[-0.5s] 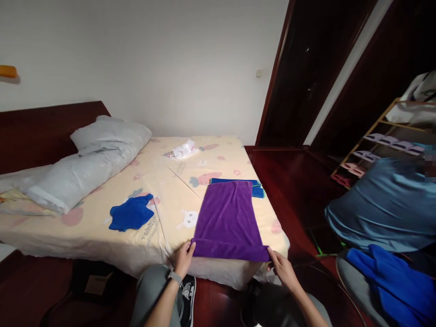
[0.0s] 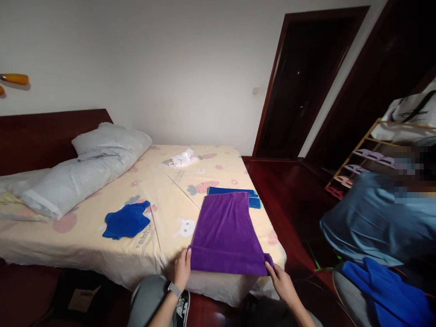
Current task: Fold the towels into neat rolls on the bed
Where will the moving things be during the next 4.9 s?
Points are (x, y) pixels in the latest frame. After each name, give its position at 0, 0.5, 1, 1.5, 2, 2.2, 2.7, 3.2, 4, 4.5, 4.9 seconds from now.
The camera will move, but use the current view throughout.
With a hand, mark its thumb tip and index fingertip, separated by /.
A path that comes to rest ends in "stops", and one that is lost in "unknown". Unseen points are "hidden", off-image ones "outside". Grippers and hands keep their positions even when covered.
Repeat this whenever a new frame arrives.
purple towel: (227, 233) (228, 238) (228, 241) (227, 236) (229, 233) (230, 235) (229, 237) (229, 236) (230, 234) (229, 239) (230, 243)
left hand: (190, 250)/(192, 251) (194, 257)/(192, 267) (193, 262)/(188, 265) (195, 277)/(199, 259) (193, 250)/(195, 254) (195, 251)/(195, 257) (197, 253)/(194, 254) (193, 264)/(200, 252) (196, 241)/(195, 249) (198, 249)/(192, 259) (195, 254)/(194, 254)
right hand: (264, 263)/(263, 267) (264, 269)/(267, 270) (268, 275)/(265, 275) (268, 271)/(265, 268) (266, 257)/(267, 258) (264, 257)/(265, 263) (267, 259)/(271, 262) (267, 269)/(263, 255) (267, 251)/(267, 252) (265, 255)/(270, 266) (269, 260)/(272, 261)

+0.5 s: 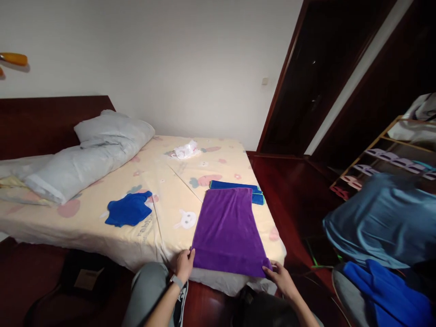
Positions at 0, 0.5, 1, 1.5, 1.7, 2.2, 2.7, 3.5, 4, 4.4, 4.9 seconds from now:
left hand: (193, 248)/(192, 257) (193, 253)/(188, 255) (194, 267)/(199, 250) (194, 241)/(195, 245) (195, 242)/(195, 248) (197, 244)/(194, 244) (193, 254)/(200, 244) (196, 233)/(195, 241) (198, 241)/(192, 250) (195, 245)/(194, 245) (192, 253)/(206, 239)
right hand: (263, 264)/(267, 264) (267, 270)/(264, 269) (268, 266)/(265, 263) (267, 252)/(267, 253) (264, 252)/(265, 258) (267, 255)/(270, 257) (266, 264)/(263, 250) (268, 247)/(267, 247) (265, 251)/(270, 262) (269, 256)/(272, 257) (265, 267)/(260, 247)

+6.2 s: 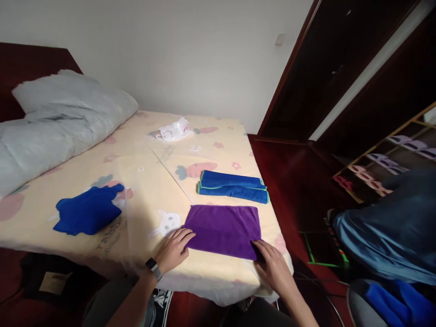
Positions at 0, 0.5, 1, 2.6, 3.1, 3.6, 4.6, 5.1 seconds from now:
purple towel: (223, 231) (224, 217) (226, 215) (229, 186) stops
lighter blue towel: hidden hidden hidden hidden hidden (139, 282) outside outside
royal blue towel: (89, 211) (89, 211) (89, 211) (89, 211) (77, 211) (139, 228) (100, 214) (25, 219)
left hand: (182, 249)/(197, 236) (184, 202)/(182, 199) (193, 215)/(198, 206) (159, 200)/(158, 198) (84, 215)/(86, 209) (100, 222)/(123, 214) (41, 180)/(74, 176) (119, 312)/(133, 304)
right hand: (258, 262)/(251, 243) (264, 219)/(265, 217) (255, 223)/(254, 214) unknown

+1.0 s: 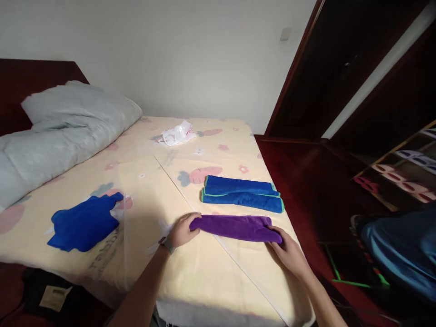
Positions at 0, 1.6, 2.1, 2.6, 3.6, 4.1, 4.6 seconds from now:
purple towel: (235, 228) (237, 193) stops
royal blue towel: (84, 223) (84, 223) (82, 222) (155, 233) (138, 207) (90, 205) (90, 205)
left hand: (197, 228)/(203, 217) (160, 210)/(159, 208) (79, 229)/(82, 222) (78, 248)/(111, 234) (5, 200)/(49, 192) outside unknown

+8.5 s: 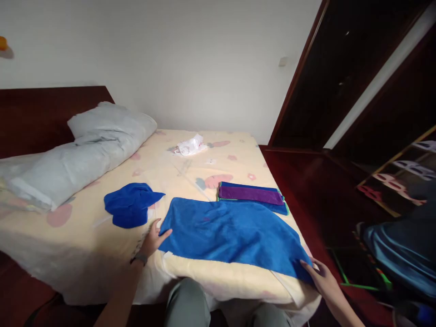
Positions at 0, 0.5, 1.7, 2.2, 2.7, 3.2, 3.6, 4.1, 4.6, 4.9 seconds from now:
lighter blue towel: (232, 234) (230, 250) outside outside outside hidden (240, 243) (241, 232) (241, 226) (242, 223)
right hand: (300, 262)/(304, 260) (320, 297)/(314, 289) outside unknown

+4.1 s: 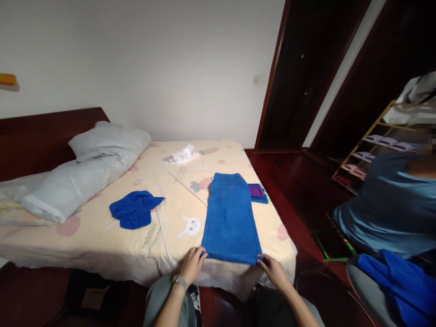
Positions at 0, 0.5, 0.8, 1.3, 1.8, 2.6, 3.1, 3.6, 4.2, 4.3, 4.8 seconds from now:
lighter blue towel: (230, 218) (231, 214) (231, 211) (231, 211) (231, 206) (232, 206) (231, 205) (231, 204) (231, 200) stops
left hand: (205, 253)/(207, 254) (207, 239)/(209, 235) (215, 249)/(218, 239) (204, 245)/(213, 239) (208, 229)/(206, 225) (209, 225)/(206, 234) (203, 227)/(210, 224) (205, 227)/(209, 225) (208, 217)/(207, 221) (208, 217)/(206, 223) (212, 213)/(206, 216)
right hand: (257, 258)/(255, 256) (259, 246)/(259, 247) (260, 253)/(255, 243) (258, 250)/(252, 244) (256, 231)/(255, 231) (255, 228)/(257, 235) (260, 231)/(254, 229) (258, 230)/(254, 229) (256, 219)/(257, 222) (257, 219)/(257, 222) (252, 214)/(256, 218)

